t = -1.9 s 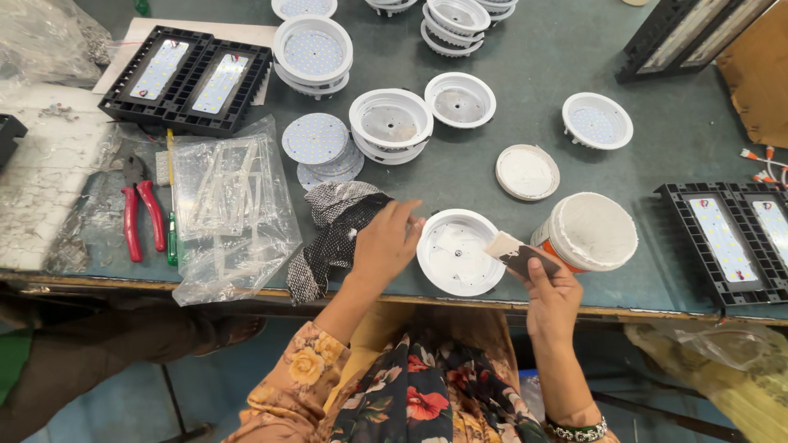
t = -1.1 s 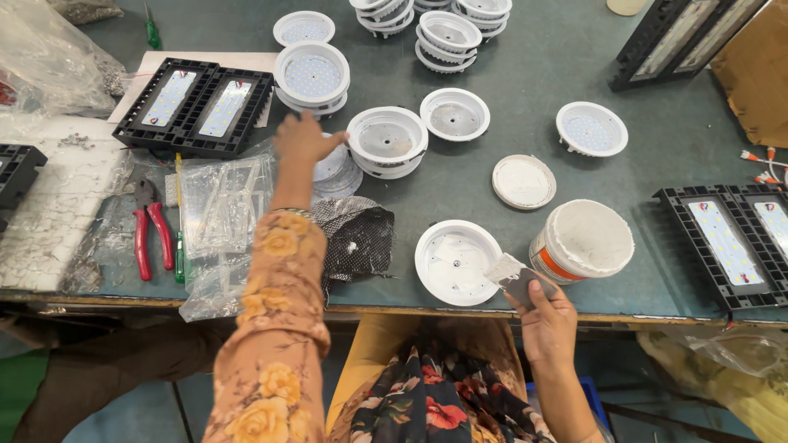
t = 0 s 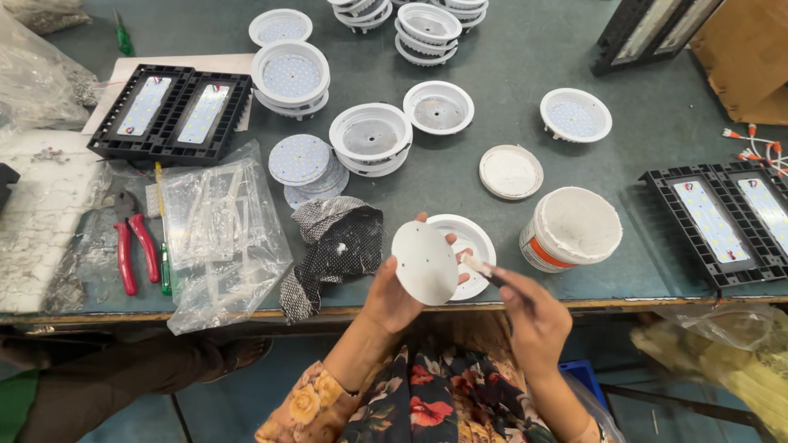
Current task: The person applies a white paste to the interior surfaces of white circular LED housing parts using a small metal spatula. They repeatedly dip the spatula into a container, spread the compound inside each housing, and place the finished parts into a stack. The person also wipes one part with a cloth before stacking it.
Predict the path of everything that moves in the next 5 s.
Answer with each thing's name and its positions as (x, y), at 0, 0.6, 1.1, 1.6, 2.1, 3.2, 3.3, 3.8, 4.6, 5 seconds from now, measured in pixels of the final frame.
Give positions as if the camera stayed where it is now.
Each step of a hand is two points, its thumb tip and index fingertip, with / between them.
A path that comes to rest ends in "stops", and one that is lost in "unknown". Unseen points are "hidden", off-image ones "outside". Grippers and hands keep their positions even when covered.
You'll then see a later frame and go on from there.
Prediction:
small metal spatula: (488, 272) (448, 297) (474, 263) (449, 291) (457, 296) (462, 300) (462, 298) (456, 287) (617, 238) (609, 227)
round LED circuit board: (425, 262) (434, 264) (440, 277) (439, 272) (423, 254) (437, 270) (430, 266) (428, 275) (452, 271) (482, 277)
left hand: (392, 257)/(425, 215) (432, 295)/(407, 224) (406, 302)/(441, 224) (421, 308)/(437, 221) (416, 282)/(409, 209) (422, 294)/(439, 224) (410, 286)/(436, 219) (388, 240)/(454, 237) (414, 246)/(453, 240) (447, 249)/(487, 250)
right hand: (505, 286)/(505, 270) (472, 326)/(464, 308) (505, 283)/(497, 267) (483, 313)/(467, 296) (495, 311)/(480, 295) (502, 314)/(489, 298) (521, 309)/(508, 294) (485, 313)/(467, 303) (624, 236)/(622, 223) (616, 223)/(608, 216)

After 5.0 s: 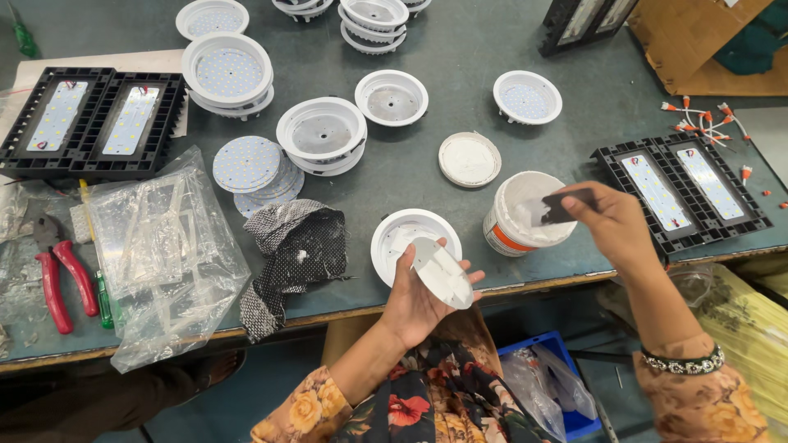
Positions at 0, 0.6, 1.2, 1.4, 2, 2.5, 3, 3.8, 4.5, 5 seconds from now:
small metal spatula: (560, 207) (478, 274) (475, 283) (470, 282) (484, 292) (440, 257) (442, 260) (446, 266) (421, 288) (470, 326)
round LED circuit board: (442, 273) (456, 258) (452, 275) (453, 276) (425, 263) (432, 274) (414, 266) (424, 272) (411, 268) (404, 262)
left hand: (406, 245)/(447, 241) (412, 223)/(461, 215) (407, 238)/(463, 227) (410, 239)/(465, 228) (380, 236)/(427, 214) (412, 297)/(426, 220) (395, 301)/(406, 212) (429, 318)/(414, 222) (393, 297)/(401, 217) (374, 273)/(393, 214)
right hand: (566, 202)/(558, 196) (515, 286)/(500, 275) (513, 297)/(499, 290) (505, 299)/(489, 293) (524, 304)/(511, 298) (461, 277)/(453, 260) (472, 272)/(465, 257) (460, 269)/(457, 256) (447, 304)/(437, 291) (473, 310)/(464, 298)

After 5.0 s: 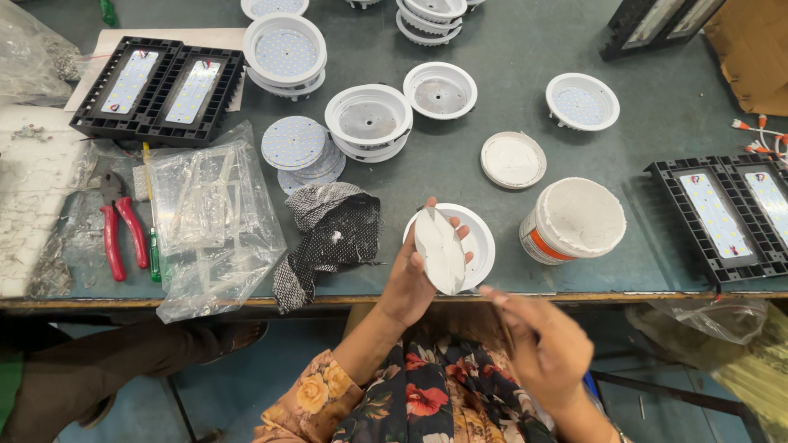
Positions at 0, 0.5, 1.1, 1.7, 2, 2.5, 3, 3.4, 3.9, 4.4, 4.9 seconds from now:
small metal spatula: (502, 322) (471, 249) (470, 255) (469, 261) (470, 238) (507, 262) (541, 277) (555, 281) (574, 295) (566, 290) (555, 290)
round LED circuit board: (440, 251) (454, 274) (445, 267) (454, 276) (444, 270) (387, 235) (423, 253) (441, 246) (449, 248) stops
left hand: (410, 258)/(432, 203) (425, 292)/(461, 217) (417, 289)/(446, 214) (440, 309)/(460, 230) (433, 297)/(450, 222) (360, 241)/(395, 196) (372, 242)/(446, 219) (455, 279)/(453, 212) (464, 273)/(456, 213) (323, 201)/(311, 186) (312, 233)/(288, 208)
right hand: (507, 308)/(500, 294) (503, 269)/(496, 255) (516, 299)/(509, 288) (485, 281)/(481, 266) (490, 267)/(487, 247) (520, 271)/(517, 256) (571, 280)/(564, 266) (585, 283)/(575, 269) (610, 301)/(600, 286) (595, 293)/(583, 284) (584, 293)/(571, 284)

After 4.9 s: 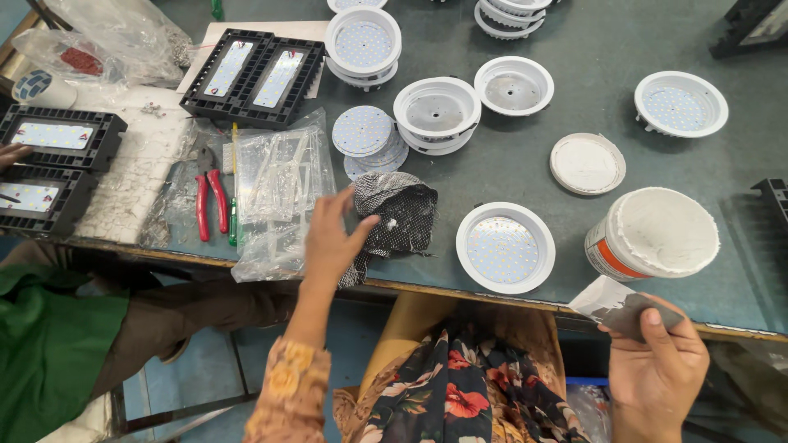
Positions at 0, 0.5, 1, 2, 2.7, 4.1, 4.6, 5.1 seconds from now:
small metal spatula: (619, 308) (620, 316) (610, 310) (608, 312) (606, 317) (605, 318) (611, 320) (613, 313)
black and white dotted cloth: (389, 221) (349, 149) (391, 197) (422, 209) (416, 202) (422, 220) (410, 217) (382, 215)
left hand: (371, 221)/(351, 196) (326, 59)/(322, 62) (414, 177)/(396, 166) (481, 248)/(495, 247) (463, 215)/(482, 208) (478, 258)/(490, 256) (458, 232)/(454, 230) (471, 247)/(472, 204)
right hand: (654, 315)/(639, 303) (658, 326)/(646, 312) (649, 317)/(638, 301) (644, 318)/(631, 304) (640, 323)/(629, 308) (640, 325)/(629, 309) (646, 328)/(634, 313) (652, 323)/(640, 306)

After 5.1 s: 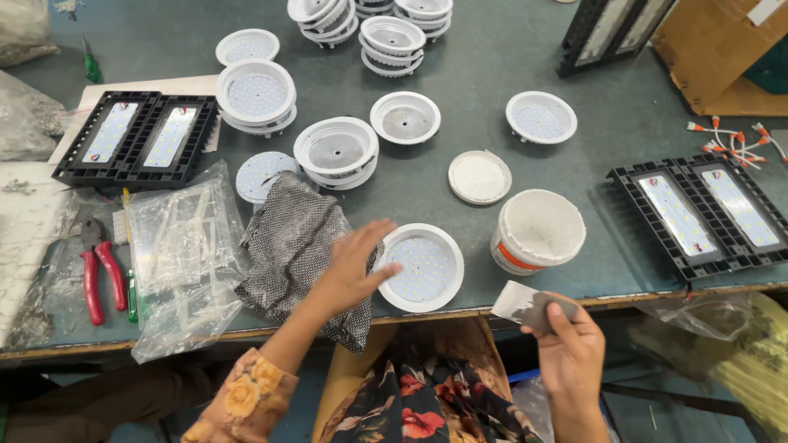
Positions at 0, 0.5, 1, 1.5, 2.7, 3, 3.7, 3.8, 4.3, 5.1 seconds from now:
small metal spatula: (529, 306) (541, 306) (523, 302) (533, 309) (616, 349) (607, 332) (626, 284) (621, 255) (538, 225) (567, 223)
round LED circuit board: (417, 269) (417, 269) (417, 269) (417, 269) (545, 109) (536, 113) (545, 112) stops
white circular LED housing: (419, 267) (419, 267) (419, 267) (419, 267) (545, 109) (536, 112) (545, 110) stops
black and white dotted cloth: (304, 256) (304, 256) (317, 260) (295, 232) (273, 260) stops
white circular LED housing: (405, 118) (405, 118) (405, 118) (405, 118) (405, 118) (405, 118) (410, 203) (403, 217) stops
left hand: (396, 270)/(391, 229) (368, 266)/(354, 222) (300, 278)/(314, 251) (266, 242)/(266, 221) (543, 127)/(542, 128) (523, 137)/(523, 114) (422, 245)/(422, 224) (445, 264)/(438, 225) (543, 280)/(498, 208) (543, 276)/(501, 213)
right hand: (560, 308)/(549, 295) (570, 308)/(560, 296) (550, 302)/(539, 294) (561, 307)/(551, 295) (765, 182)/(762, 179) (709, 207)/(707, 199) (650, 295)/(650, 281) (636, 266)/(637, 254) (540, 227)/(538, 217) (571, 226)/(563, 213)

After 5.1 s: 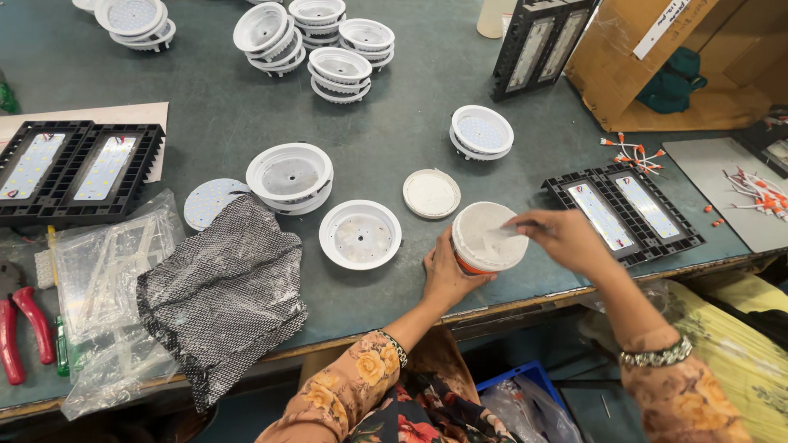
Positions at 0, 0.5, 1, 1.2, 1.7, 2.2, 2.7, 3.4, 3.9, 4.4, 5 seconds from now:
small metal spatula: (513, 229) (515, 235) (534, 258) (545, 246) (461, 216) (394, 250) (368, 261) (381, 245) (358, 259) (361, 283) (397, 283)
white circular LED housing: (359, 235) (359, 235) (359, 235) (359, 235) (361, 236) (383, 264) stops
left hand: (496, 280)/(454, 224) (496, 281)/(454, 225) (496, 280)/(455, 225) (497, 284)/(454, 226) (338, 223)/(324, 215) (352, 258)/(346, 251) (347, 260)/(345, 253) stops
right hand: (518, 232)/(509, 221) (528, 236)/(523, 225) (548, 256)/(543, 247) (564, 250)/(556, 240) (475, 229)/(478, 213) (397, 256)/(391, 244) (385, 272)/(367, 262) (383, 242)/(387, 240) (363, 255)/(362, 249) (385, 297)/(362, 290) (421, 288)/(400, 286)

